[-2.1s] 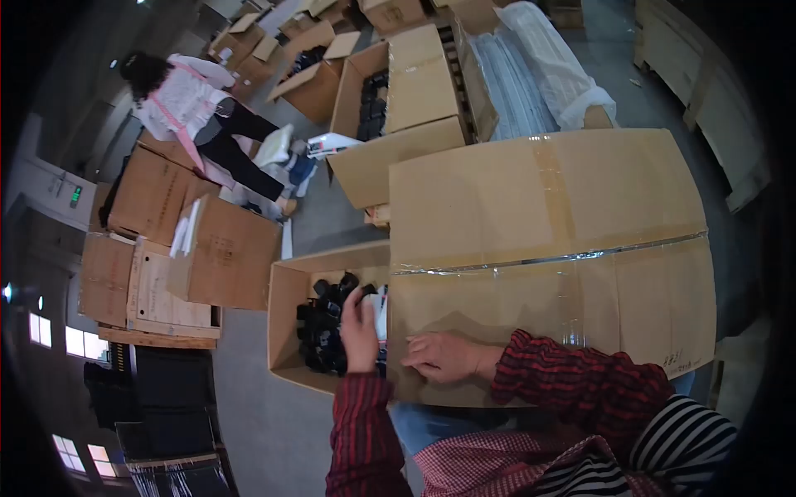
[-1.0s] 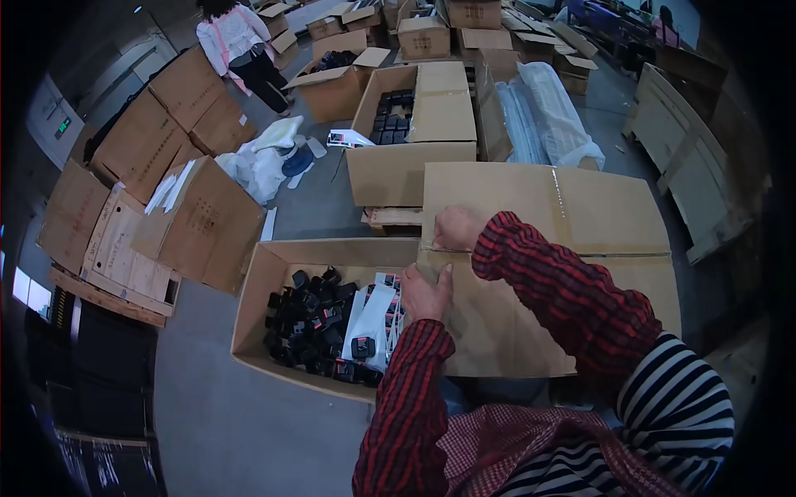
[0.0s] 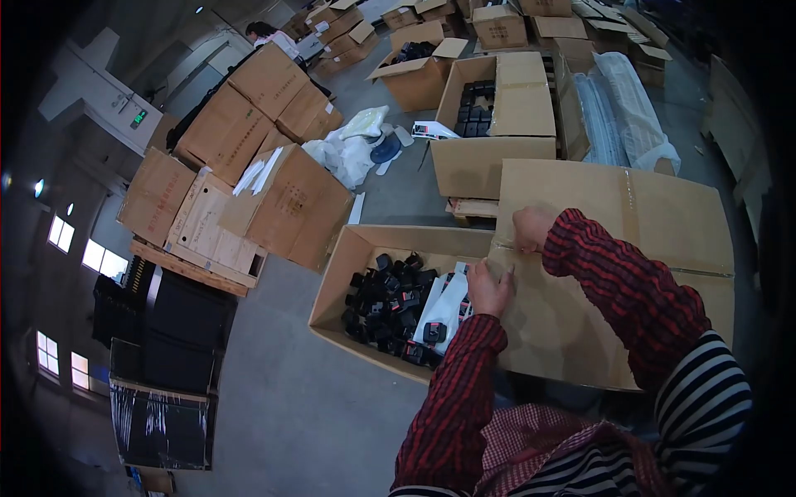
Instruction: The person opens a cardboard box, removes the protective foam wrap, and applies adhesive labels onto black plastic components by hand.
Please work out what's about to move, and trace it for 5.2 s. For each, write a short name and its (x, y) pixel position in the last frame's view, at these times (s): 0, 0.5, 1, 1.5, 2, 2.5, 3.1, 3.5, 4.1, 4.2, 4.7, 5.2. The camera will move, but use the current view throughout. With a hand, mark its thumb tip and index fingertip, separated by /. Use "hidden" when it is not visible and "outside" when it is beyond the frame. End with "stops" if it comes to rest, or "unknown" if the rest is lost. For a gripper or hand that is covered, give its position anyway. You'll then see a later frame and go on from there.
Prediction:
left hand: (510, 269)/(485, 261) (506, 271)/(483, 262) (500, 267)/(477, 260) (600, 264)/(591, 256) (616, 267)/(593, 265) (621, 269)/(605, 256) (682, 285)/(658, 275) (695, 297)/(685, 267) (699, 290)/(689, 268) (699, 291)/(687, 269) (712, 293)/(697, 273) (714, 300)/(704, 278)
right hand: (525, 249)/(529, 242) (586, 258)/(586, 248) (715, 267)/(718, 260) (724, 321)/(732, 308) (703, 287)/(705, 273) (650, 253)/(652, 248) (744, 282)/(746, 283) (683, 255)/(686, 252) (708, 269)/(707, 256) (704, 267)/(704, 254) (699, 250)/(702, 235) (702, 229)/(700, 226)

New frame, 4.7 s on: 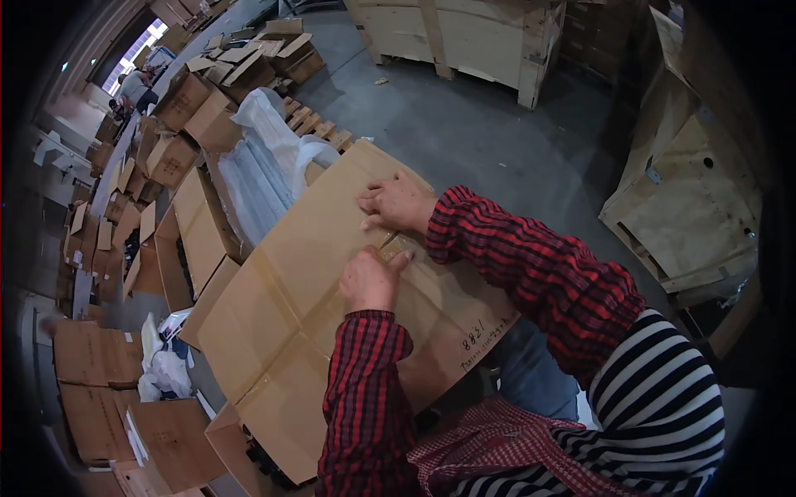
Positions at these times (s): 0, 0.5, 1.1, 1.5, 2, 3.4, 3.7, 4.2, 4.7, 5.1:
left hand: (410, 260)/(376, 263) (414, 268)/(380, 267) (414, 259)/(388, 255) (412, 256)/(387, 255) (437, 229)/(406, 235) (425, 221)/(416, 240) (448, 185)/(456, 172) (435, 194)/(435, 193) (430, 195)/(433, 194) (426, 195)/(428, 192)
right hand: (369, 231)/(365, 209) (359, 206)/(359, 203) (404, 231)/(406, 223) (455, 168)/(456, 161) (400, 205)/(413, 179) (440, 195)/(437, 186) (451, 201)/(444, 176) (448, 202)/(436, 194) (437, 203)/(433, 201) (435, 198)/(427, 197)

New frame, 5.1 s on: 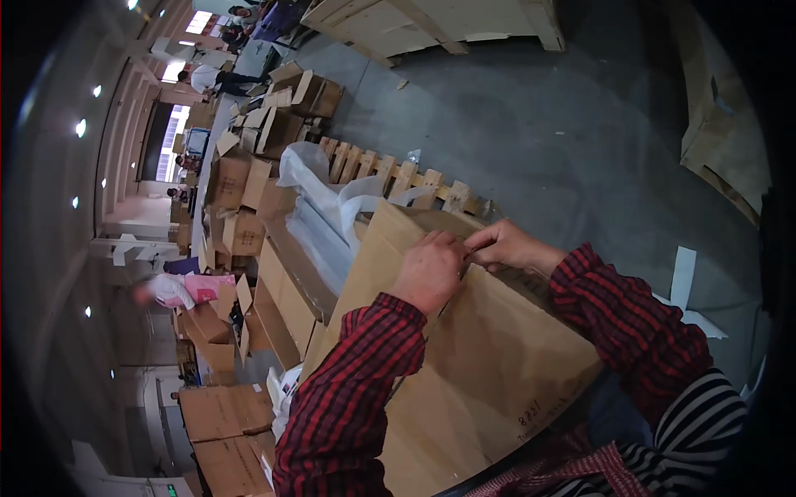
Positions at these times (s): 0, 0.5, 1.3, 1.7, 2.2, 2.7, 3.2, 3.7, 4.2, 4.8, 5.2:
large taped cardboard box: (429, 348) (429, 348) (401, 388) (393, 395) (391, 403) (384, 440) (409, 469) (426, 415) (406, 423) (384, 417) (412, 422)
left hand: (455, 262)/(456, 257) (347, 326)/(350, 310) (361, 451)/(355, 453) (360, 445)/(361, 446) (356, 466)/(361, 456) (357, 482)/(354, 470) outside (361, 451)/(351, 453) stops
right hand: (468, 258)/(461, 256) (476, 253)/(464, 232) (422, 318)/(385, 301) (362, 431)/(349, 431) (350, 454)/(355, 430) (338, 477)/(343, 460) (383, 485)/(357, 476) (357, 426)/(338, 423) (329, 428)/(324, 422) (275, 386)/(270, 384) (332, 418)/(316, 425)

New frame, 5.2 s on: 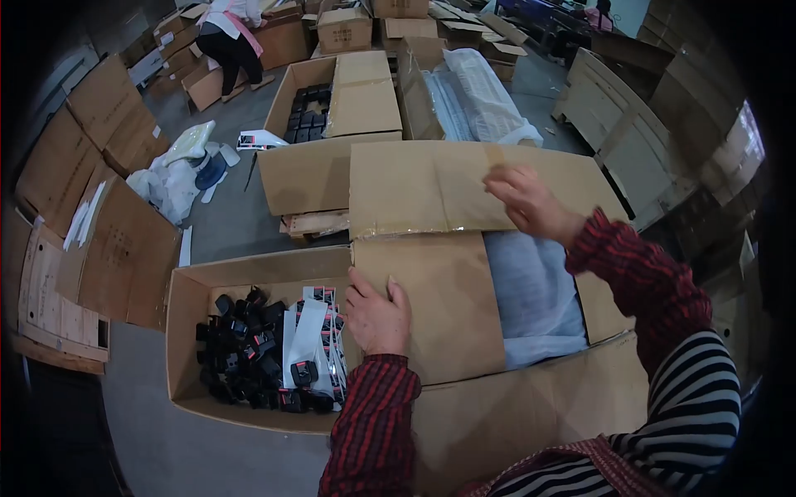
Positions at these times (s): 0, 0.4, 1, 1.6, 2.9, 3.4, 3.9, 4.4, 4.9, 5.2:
large taped cardboard box: (498, 292) (517, 294) (494, 249) (495, 257) (523, 289) (554, 312) (541, 275) (546, 267) (554, 286) (514, 281)
left hand: (391, 284)/(350, 272) (389, 282)/(348, 271) (384, 282)/(347, 271) (380, 280)/(339, 270) (449, 389)/(443, 382) (406, 391)/(398, 386) (512, 353)/(491, 318) (495, 359)/(477, 304) (237, 351)/(209, 332) (325, 345)/(331, 351)
right hand: (514, 203)/(490, 189) (577, 280)/(574, 263) (520, 107)/(526, 91) (520, 264)/(522, 226) (547, 388)/(566, 355) (618, 371)/(614, 362) (571, 324)/(592, 293) (587, 316)/(599, 280) (673, 271)/(677, 259) (622, 308)/(612, 305)

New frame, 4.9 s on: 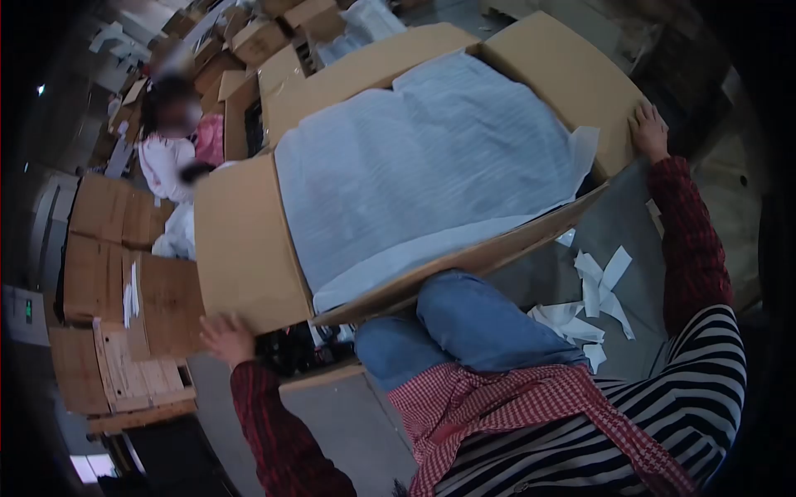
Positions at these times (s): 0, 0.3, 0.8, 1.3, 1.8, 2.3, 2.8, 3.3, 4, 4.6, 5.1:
white foam wrap sheet: (417, 174) (417, 174) (417, 174) (417, 174) (417, 174) (417, 174) (408, 164) (337, 190) (209, 261) (251, 211) (273, 206)
left hand: (233, 319)/(216, 314) (300, 297)/(315, 301) (348, 367)/(345, 363) (324, 441)/(322, 437) (281, 452)/(280, 447) (365, 360)/(362, 358) (347, 373)/(336, 370) (365, 281)/(316, 260) (181, 352)/(173, 335) (285, 255)/(274, 216) (313, 225)/(296, 201)
right hand: (639, 117)/(639, 102) (588, 176)/(582, 176) (551, 288)/(547, 289) (447, 398)/(433, 366) (448, 388)/(430, 366) (558, 260)/(559, 250) (536, 172)/(546, 146) (320, 324)/(297, 315) (302, 305)/(295, 231) (295, 296)/(288, 289) (351, 240)/(342, 236)

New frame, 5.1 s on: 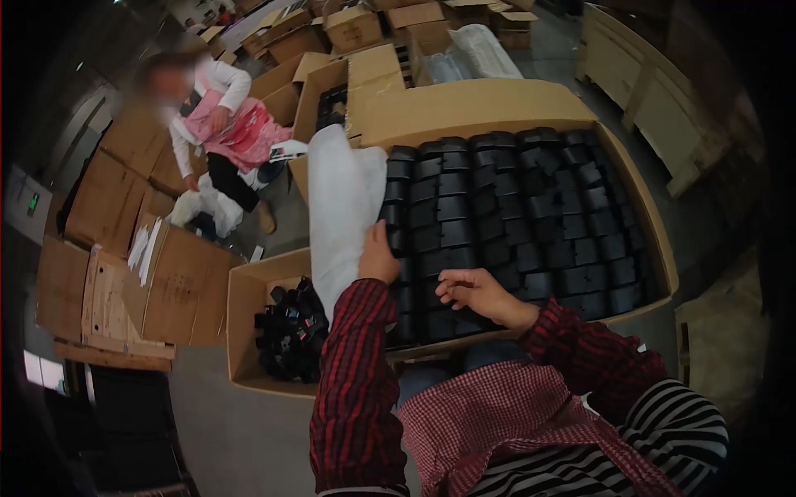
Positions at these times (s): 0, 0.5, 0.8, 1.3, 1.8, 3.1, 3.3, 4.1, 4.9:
white foam wrap sheet: (345, 211) (362, 224) (375, 234) (379, 255) stops
stack of adhesive label sheets: (349, 332) (349, 332) (349, 332) (349, 332) hidden (356, 311) (350, 312) (354, 312) (361, 309)
black plastic component with label: (349, 350) (349, 350) (349, 350) (345, 347) hidden (324, 355) stops
left hand: (393, 252)/(383, 220) (424, 415)/(425, 400) (384, 453)/(382, 444) (347, 359)/(342, 354) (351, 338)/(336, 338) (373, 336)/(349, 339) (363, 335)/(341, 343) (367, 338)/(347, 341) (369, 342)/(359, 343)
right hand: (448, 290)/(435, 280) (375, 301)/(366, 273) (415, 317)/(398, 287) (455, 328)/(438, 301) (509, 348)/(507, 327) (518, 319)/(514, 308) (520, 322)/(516, 312) (517, 322)/(511, 313) (510, 325)/(502, 316)

